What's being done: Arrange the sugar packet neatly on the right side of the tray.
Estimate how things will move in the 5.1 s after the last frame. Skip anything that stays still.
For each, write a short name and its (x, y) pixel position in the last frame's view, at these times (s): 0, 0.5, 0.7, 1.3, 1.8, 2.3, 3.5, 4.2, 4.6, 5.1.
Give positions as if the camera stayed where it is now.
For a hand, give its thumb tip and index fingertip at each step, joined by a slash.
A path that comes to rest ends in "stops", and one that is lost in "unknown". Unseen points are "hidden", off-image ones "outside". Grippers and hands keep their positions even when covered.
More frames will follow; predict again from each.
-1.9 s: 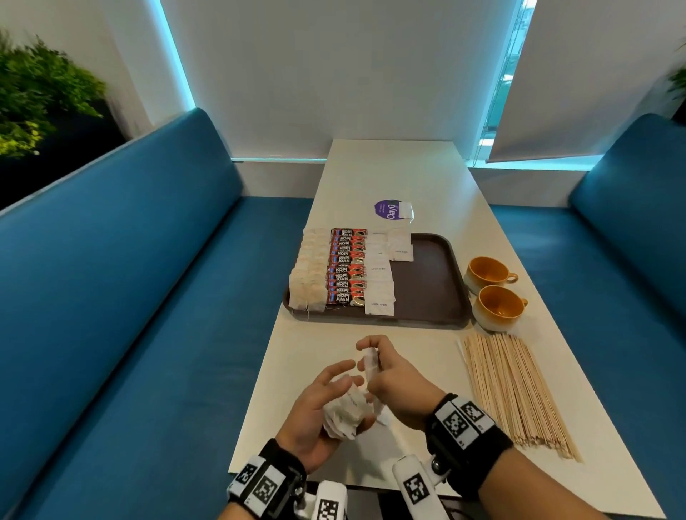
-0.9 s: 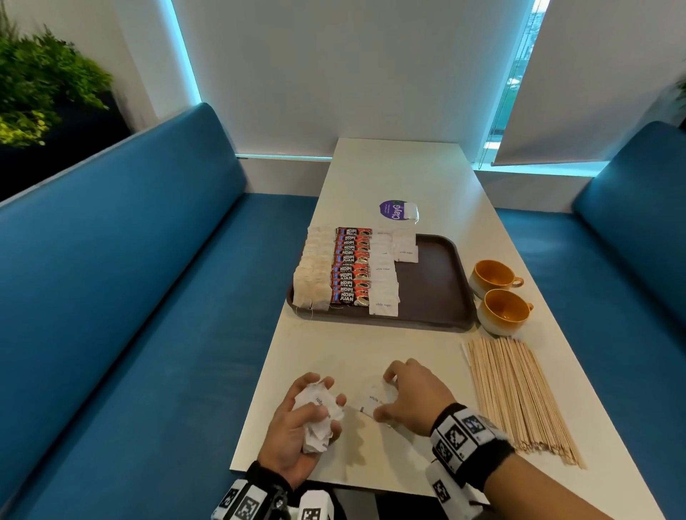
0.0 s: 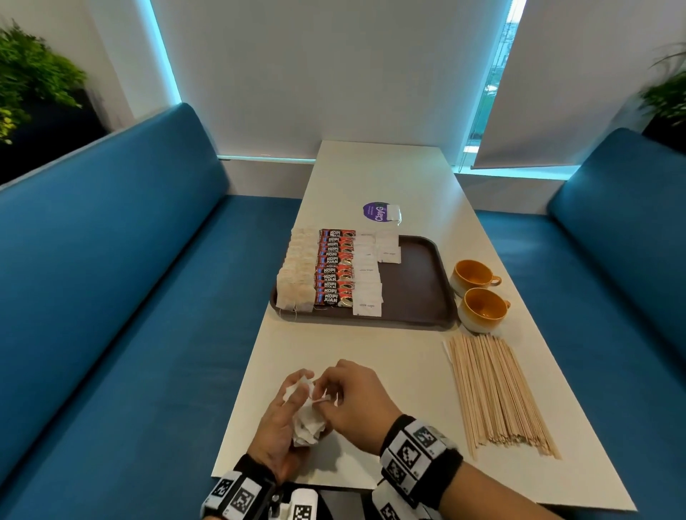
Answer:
white sugar packet: hidden hidden hidden hidden (462, 351) (444, 357) hidden hidden (332, 397) (338, 388)
pile of wooden stir sticks: (497, 390) (497, 390) (497, 390) (497, 396) (521, 400) (511, 393) (493, 389) stops
left hand: (311, 384)/(318, 373) (312, 400)/(310, 379) (315, 397)/(312, 376) (315, 394)/(313, 377) (319, 398)/(316, 377) (316, 393)/(316, 380) (325, 408)/(312, 375) (330, 395)/(323, 379) (332, 401)/(322, 378) (330, 389)/(322, 384)
right hand: (319, 403)/(315, 399) (450, 352)/(440, 326) (449, 358)/(439, 331) (440, 363)/(458, 347) (480, 365)/(467, 338) (450, 366)/(447, 347) (410, 360)/(413, 360) (331, 389)/(320, 389) (342, 401)/(340, 394) (353, 407)/(347, 380)

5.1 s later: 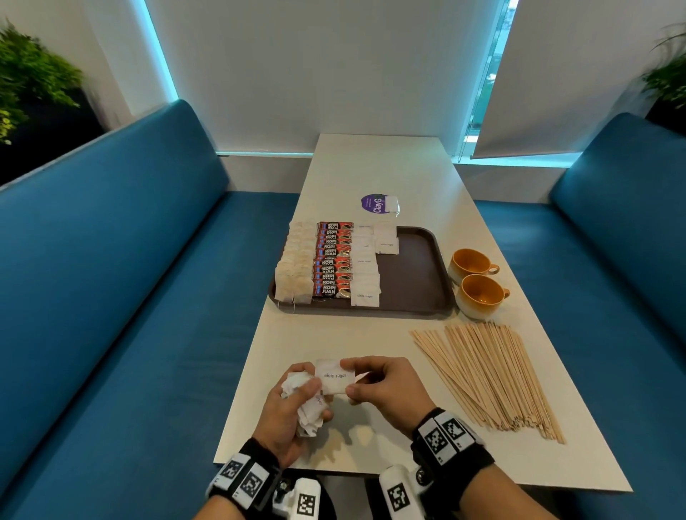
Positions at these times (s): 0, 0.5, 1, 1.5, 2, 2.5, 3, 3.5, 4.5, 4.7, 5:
bunch of white sugar packets: (305, 403) (308, 388) (301, 381) (303, 373) (301, 378) (302, 387) (298, 390) (296, 392) (297, 383) (299, 381) (301, 376)
white sugar packet: (334, 376) (358, 353) (392, 252) (385, 251) (385, 252) (385, 252) (385, 252) (385, 252) hidden hidden hidden
white sugar packet: hidden hidden hidden hidden hidden (329, 366) (328, 387) (332, 386) (388, 261) (393, 254) (387, 256)
left hand: (326, 377)/(318, 373) (315, 355)/(316, 362) (307, 376)/(311, 354) (319, 377)/(312, 362) (315, 380)/(313, 352) (322, 383)/(310, 364) (321, 384)/(312, 370) (313, 368)/(309, 364) (305, 379)/(306, 352) (311, 381)/(310, 351) (314, 382)/(313, 353)
right hand: (349, 394)/(343, 368) (364, 361)/(363, 345) (399, 256)/(401, 250) (390, 255)/(388, 252) (370, 276)/(368, 273) (337, 380)/(335, 376) (335, 391)/(343, 378) (335, 398)/(338, 368) (395, 270)/(395, 257) (401, 261)/(399, 252) (394, 257)/(391, 253)

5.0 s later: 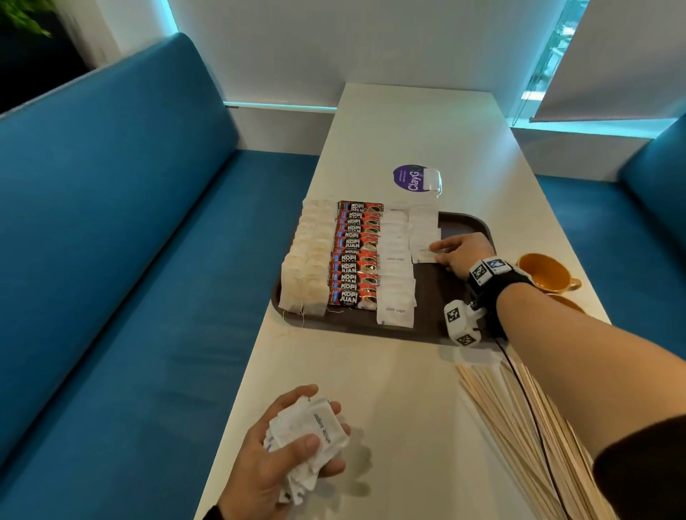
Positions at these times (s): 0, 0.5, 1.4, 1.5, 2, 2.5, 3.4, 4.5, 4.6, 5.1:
bunch of white sugar packets: (305, 444) (305, 446) (300, 469) (302, 473) (308, 457) (298, 462) (299, 466) (309, 448) stops
white sugar packet: hidden hidden (362, 422) (372, 410) (336, 429) (343, 438) (346, 437) (426, 261) (427, 261) (430, 267)
left hand: (323, 460)/(324, 402) (325, 456)/(325, 398) (330, 451)/(328, 414) (329, 450)/(330, 420) (333, 453)/(323, 418) (336, 460)/(321, 429) (341, 465)/(319, 443) (327, 456)/(336, 412) (329, 457)/(337, 413) (330, 443)/(326, 412)
right hand: (435, 256)/(432, 250) (429, 248)/(428, 243) (369, 443)/(372, 439) (377, 428)/(383, 429) (353, 454)/(344, 451) (358, 463)/(358, 425) (363, 456)/(361, 434) (429, 262)/(434, 256) (430, 262)/(435, 258) (381, 336)/(381, 331)

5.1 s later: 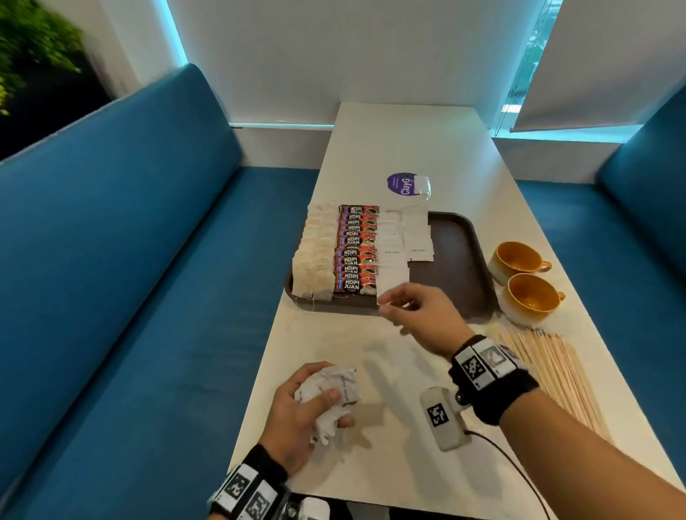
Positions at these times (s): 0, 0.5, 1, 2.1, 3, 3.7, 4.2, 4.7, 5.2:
bunch of white sugar packets: (328, 399) (322, 416) (327, 413) (323, 413) (315, 411) (330, 398) (338, 400) (345, 425) (349, 438)
white sugar packet: hidden (360, 395) (355, 393) (354, 400) (377, 362) (421, 256) stops
white sugar packet: hidden hidden hidden hidden hidden hidden hidden (377, 398) (393, 395)
left hand: (342, 395)/(337, 374) (355, 419)/(340, 389) (346, 389)/(341, 380) (346, 395)/(336, 391) (333, 381)/(332, 384) (347, 401)/(344, 375) (352, 396)/(354, 384) (363, 392)/(367, 382) (391, 425)/(377, 394)
right hand: (382, 308)/(381, 304) (370, 396)/(371, 395) (355, 390)/(364, 397) (362, 421)/(359, 386) (388, 381)/(386, 355) (433, 261)/(431, 252) (419, 258)/(420, 255) (391, 405)/(392, 373) (405, 399)/(395, 406)

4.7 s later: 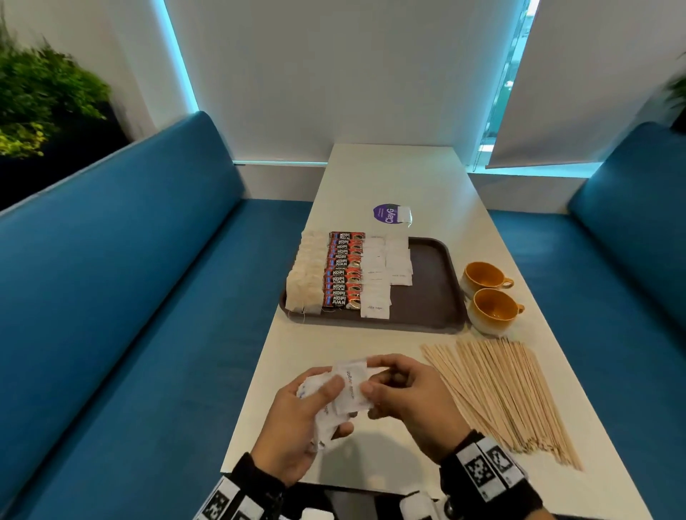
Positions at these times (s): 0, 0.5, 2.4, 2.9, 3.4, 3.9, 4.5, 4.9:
bunch of white sugar packets: (325, 407) (328, 416) hidden (323, 402) (308, 419) (306, 418) (311, 421) (313, 408)
white sugar packet: (353, 386) (365, 380) (400, 280) stops
white sugar packet: hidden hidden hidden hidden (340, 404) (350, 390) (354, 387) (367, 370)
left hand: (339, 378)/(344, 373) (361, 403)/(352, 382) unknown
right hand: (364, 391)/(365, 365) (374, 384)/(366, 390) (405, 285)/(407, 279) (400, 295)/(398, 293) (359, 395)/(352, 390) (371, 395)/(381, 391) (368, 395)/(367, 368) (377, 384)/(377, 360)

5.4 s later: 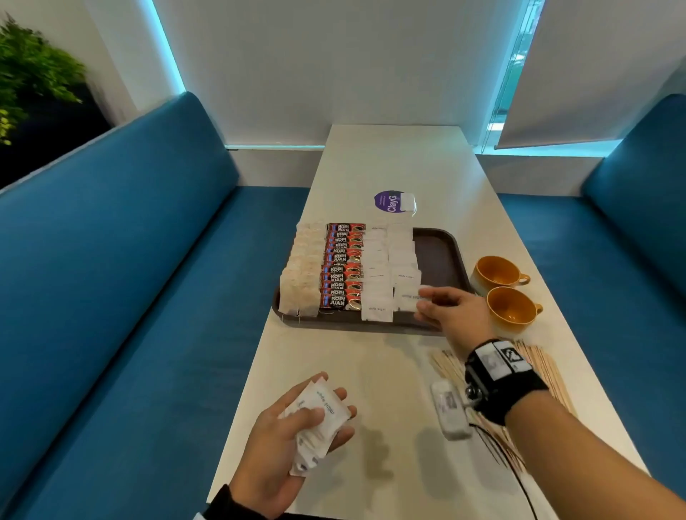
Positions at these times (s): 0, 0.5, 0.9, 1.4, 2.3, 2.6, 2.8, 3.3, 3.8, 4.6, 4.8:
bunch of white sugar packets: (315, 423) (319, 417) (314, 414) (303, 448) (310, 468) (301, 451) (302, 445) (318, 427) (322, 431) (310, 417) (302, 413)
white sugar packet: hidden hidden hidden (335, 432) (370, 454) (349, 416) (350, 417) (366, 397) (410, 289) (405, 296) (405, 296)
left hand: (330, 421)/(335, 385) (332, 423)/(336, 400) (327, 410)/(328, 398) (324, 411)/(336, 416) (345, 434)/(348, 436) (331, 416)/(331, 414) (329, 410)/(331, 411) (356, 420)/(345, 397) (329, 428)/(341, 391) (323, 409)/(324, 403) (326, 406)/(319, 397)
right hand: (421, 305)/(420, 294) (407, 286)/(410, 281) (414, 273)/(416, 273) (351, 405)/(351, 398) (364, 427)/(369, 399) (372, 429)/(383, 422) (375, 428)/(370, 414) (381, 411)/(381, 378) (424, 297)/(424, 285) (411, 286)/(416, 276) (373, 334)/(373, 327)

